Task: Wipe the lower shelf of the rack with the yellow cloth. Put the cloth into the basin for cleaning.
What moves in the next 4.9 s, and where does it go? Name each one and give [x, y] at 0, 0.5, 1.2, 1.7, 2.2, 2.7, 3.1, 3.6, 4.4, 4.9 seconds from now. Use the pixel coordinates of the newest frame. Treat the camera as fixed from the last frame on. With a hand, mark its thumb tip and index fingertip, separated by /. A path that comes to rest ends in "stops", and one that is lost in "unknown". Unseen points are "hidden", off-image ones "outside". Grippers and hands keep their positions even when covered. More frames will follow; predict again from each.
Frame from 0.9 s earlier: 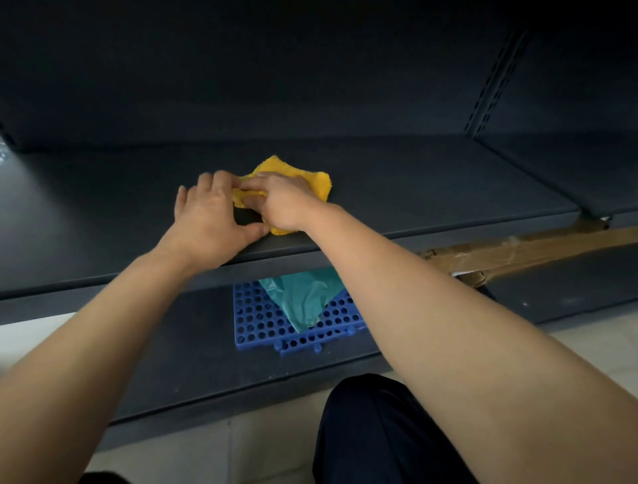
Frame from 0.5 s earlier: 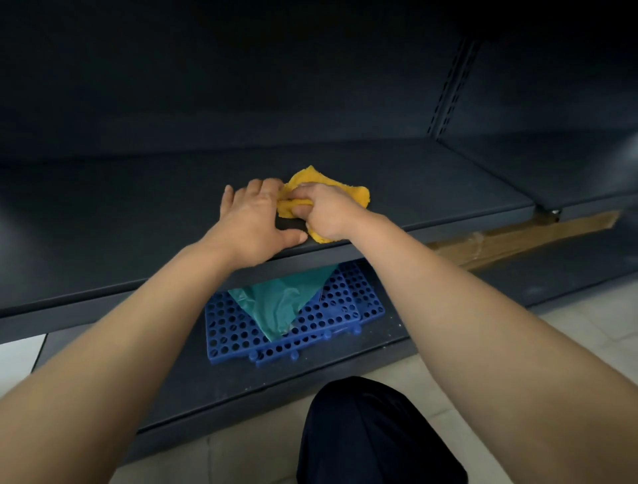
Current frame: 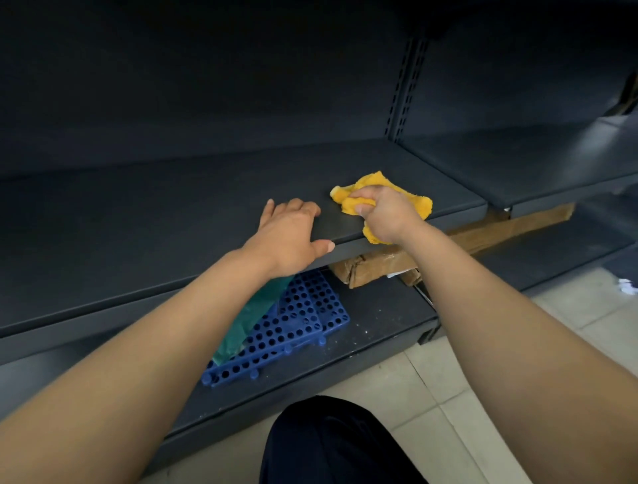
yellow cloth: [383, 200] [427, 193] [352, 163] [383, 164] [438, 192] [355, 209] [471, 171] outside hidden hidden
left hand: [334, 239]/[319, 205] [390, 210]/[382, 194] [343, 182]/[321, 163] [346, 180]/[332, 158] [380, 204]/[374, 177] [309, 202]/[310, 174] [427, 170]/[444, 147] outside unknown
right hand: [357, 203]/[349, 192] [404, 190]/[395, 181] [334, 172]/[317, 152] [367, 172]/[357, 152] [408, 193]/[407, 183] [342, 218]/[326, 194] [447, 199]/[427, 165] outside/[610, 61] unknown

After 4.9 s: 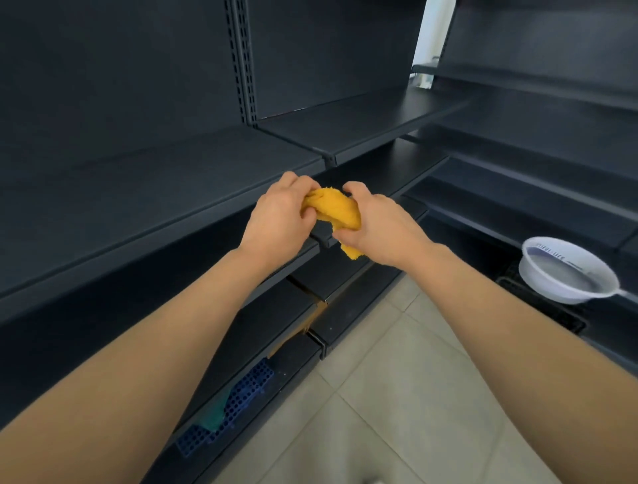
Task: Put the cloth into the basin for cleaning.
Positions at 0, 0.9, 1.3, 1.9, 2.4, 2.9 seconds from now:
yellow cloth: [336, 212] [470, 113] [532, 125] [627, 145] outside [619, 200]
left hand: [309, 204]/[319, 190] [451, 116]/[460, 100] [513, 127]/[524, 112] [612, 147]/[620, 134] outside [613, 189]/[618, 183]
right hand: [334, 231]/[343, 190] [489, 122]/[486, 98] [552, 131]/[549, 110] outside outside outside/[630, 198]

